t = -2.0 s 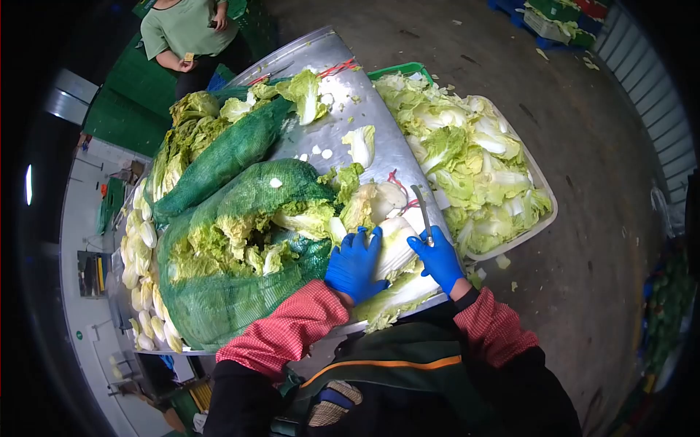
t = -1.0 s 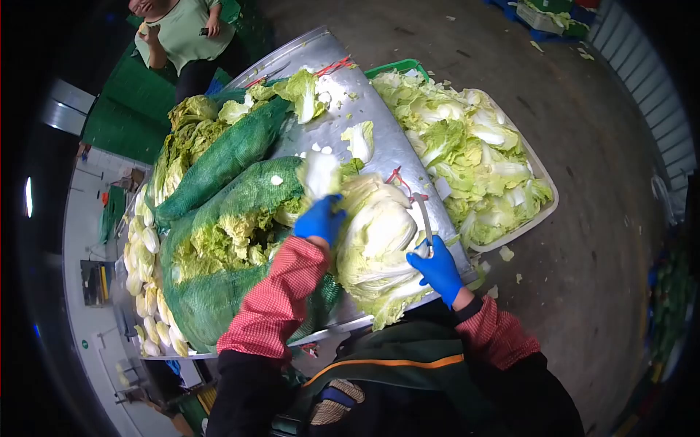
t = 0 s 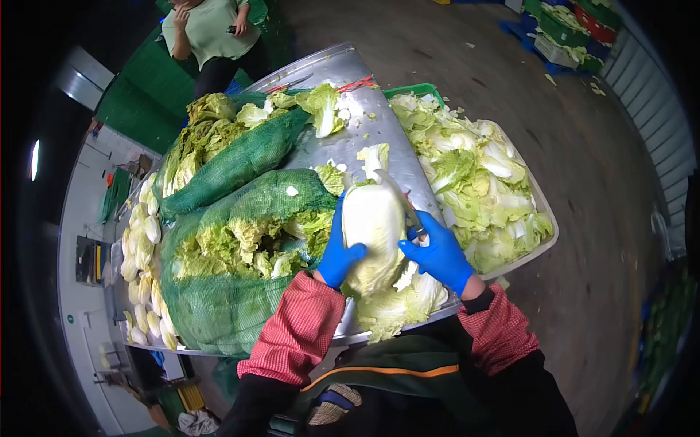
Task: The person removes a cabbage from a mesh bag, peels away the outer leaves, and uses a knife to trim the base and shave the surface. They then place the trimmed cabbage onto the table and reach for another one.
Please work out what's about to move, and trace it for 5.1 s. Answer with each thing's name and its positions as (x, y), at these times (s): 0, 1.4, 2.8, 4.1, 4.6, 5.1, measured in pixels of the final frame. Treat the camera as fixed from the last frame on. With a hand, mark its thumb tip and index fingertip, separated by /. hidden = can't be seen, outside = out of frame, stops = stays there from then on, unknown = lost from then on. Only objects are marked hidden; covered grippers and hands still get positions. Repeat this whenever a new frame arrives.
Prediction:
curved knife: (405, 203) (380, 216) (374, 224) (406, 222) (377, 230) (387, 214)
napa cabbage: (373, 235) (361, 254) (367, 266) (343, 248) (360, 266) (345, 267)
left hand: (365, 247)/(352, 197) (343, 233)/(349, 220) (375, 273)/(354, 228) (300, 228)/(340, 214) (343, 249)/(354, 237) (307, 234)/(359, 220)
right hand: (400, 246)/(409, 207) (371, 260)/(389, 219) (380, 269)/(387, 225) (402, 259)/(415, 237) (378, 266)/(381, 232) (382, 254)/(396, 223)

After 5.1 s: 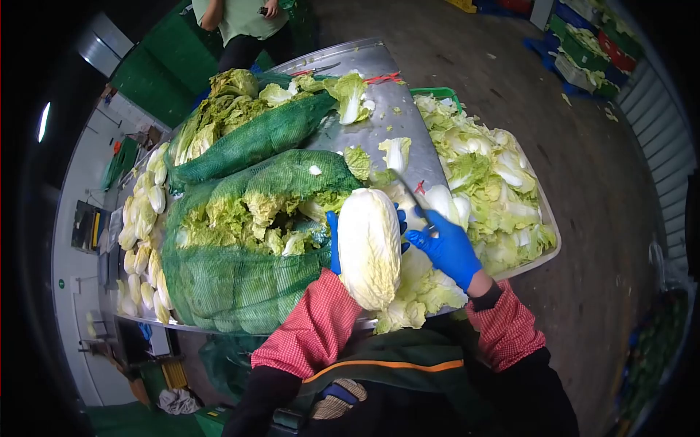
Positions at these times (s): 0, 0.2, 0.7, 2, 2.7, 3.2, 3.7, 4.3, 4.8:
curved knife: (413, 200) (412, 200) (400, 212) (414, 191) (417, 206) (409, 225) (412, 198) (438, 198) (427, 201)
napa cabbage: (369, 247) (379, 239) (382, 248) (383, 236) (395, 245) (374, 229) (385, 237) (388, 253) (385, 244)
left hand: (334, 210)/(387, 202) (333, 206)/(382, 208) (369, 226)/(379, 220) (329, 211)/(377, 202) (386, 235)/(381, 214) (334, 210)/(375, 198) (345, 210)/(387, 208) (354, 224)/(396, 227) (347, 221)/(392, 220)
right hand: (406, 237)/(420, 210) (406, 237)/(408, 215) (406, 243)/(410, 210) (404, 229)/(407, 206) (418, 248)/(420, 208) (397, 255)/(407, 216) (405, 236)/(408, 216) (433, 229)/(432, 203) (437, 226)/(430, 220)

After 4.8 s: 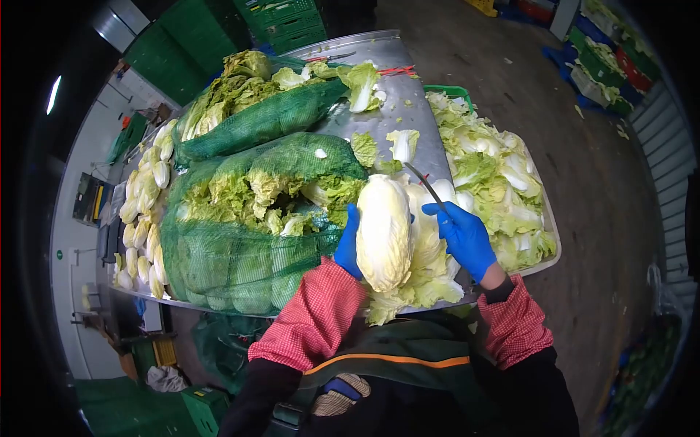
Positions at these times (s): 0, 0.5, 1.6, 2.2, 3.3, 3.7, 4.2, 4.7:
curved knife: (430, 191) (421, 212) (418, 199) (451, 194) (428, 199) (409, 207) (433, 196) (427, 197)
napa cabbage: (384, 232) (400, 255) (396, 227) (377, 228) (387, 245) (394, 236) (402, 240) (408, 247)
left hand: (348, 205)/(394, 209) (386, 236)/(401, 228) (389, 210)/(381, 196) (345, 199)/(396, 193) (351, 216)/(389, 213) (387, 223)/(376, 206) (375, 212)/(396, 208) (394, 226)/(398, 217)
right hand: (437, 218)/(432, 211) (444, 225)/(438, 213) (411, 239)/(418, 198) (449, 223)/(462, 195) (423, 231)/(438, 200) (406, 247)/(413, 208) (431, 231)/(428, 202) (430, 240)/(422, 207)

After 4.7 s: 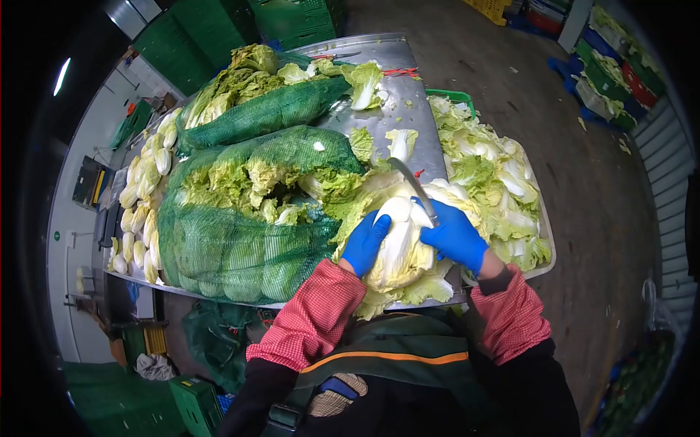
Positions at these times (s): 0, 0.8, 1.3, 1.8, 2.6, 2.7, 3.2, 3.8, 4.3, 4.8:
curved knife: (419, 191) (423, 178) (397, 189) (411, 181) (384, 193) (373, 202) (352, 197) (386, 197) (429, 194) (376, 212)
napa cabbage: (398, 240) (352, 208) (379, 224) (390, 225) (354, 231) (354, 224) (323, 219) (363, 227) (348, 227) (357, 254)
left hand: (385, 219)/(390, 211) (328, 182)/(366, 172) (359, 200)/(381, 200) (368, 199)/(383, 200) (320, 204)/(364, 201) (326, 203)/(355, 196) (323, 210)/(323, 187) (355, 206)/(365, 195) (327, 192)/(381, 196) (340, 215)/(386, 224)
right hand: (420, 234)/(414, 202) (416, 215)/(423, 191) (392, 222)/(400, 195) (407, 218)/(410, 189) (376, 228)/(383, 210) (364, 234)/(379, 203) (340, 234)/(358, 201) (384, 233)/(387, 207) (425, 219)/(438, 203) (402, 221)/(403, 217)

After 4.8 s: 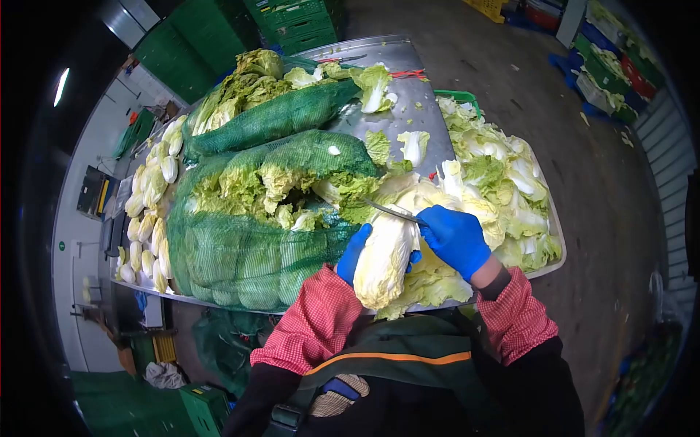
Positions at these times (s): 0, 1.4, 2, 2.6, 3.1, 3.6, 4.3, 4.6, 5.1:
curved knife: (399, 215) (298, 187) (327, 173) (381, 214) (485, 170) (474, 203) (456, 194) (458, 191) (475, 214)
napa cabbage: (385, 258) (244, 212) (151, 233) (152, 208) hidden hidden hidden hidden hidden
napa cabbage: hidden hidden hidden hidden (349, 203) (354, 198) (344, 195) (393, 174) (418, 198)
left hand: (363, 219)/(408, 227) (262, 208)/(288, 188) (141, 238)/(153, 232) (317, 195)/(326, 199) (313, 186)/(326, 191) (326, 174)/(343, 176) (328, 207)/(323, 196) (401, 211)/(395, 157) (415, 215)/(422, 163)
right hand: (425, 223)/(425, 219) (293, 222)/(304, 193) (315, 195)/(316, 186) (369, 242)/(382, 227) (486, 192)/(493, 181) (473, 228)/(473, 218) (453, 218)/(446, 213) (453, 213)/(447, 207) (470, 234)/(469, 226)

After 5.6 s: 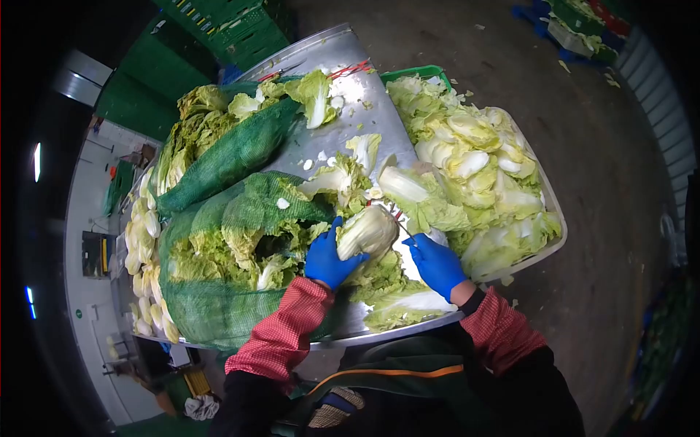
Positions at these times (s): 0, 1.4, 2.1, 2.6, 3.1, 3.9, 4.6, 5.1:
curved knife: (402, 227) (370, 254) (521, 160) (430, 238) (382, 226) (402, 223) (374, 228) (378, 223)
napa cabbage: (364, 236) (365, 248) (388, 264) (380, 266) (360, 276) (336, 279) (353, 283) (359, 278)
left hand: (366, 257)/(338, 218) (340, 235)/(322, 231) (359, 244)/(344, 226) (383, 259)/(369, 233) (347, 272)/(349, 242) (309, 268)/(338, 256) (339, 281)/(351, 254) (356, 291)/(343, 248)
right hand: (414, 250)/(411, 243) (370, 279)/(385, 266) (486, 208)/(492, 210) (421, 262)/(428, 253) (376, 277)/(385, 242) (397, 276)/(392, 243) (367, 276)/(374, 238) (381, 267)/(380, 237)

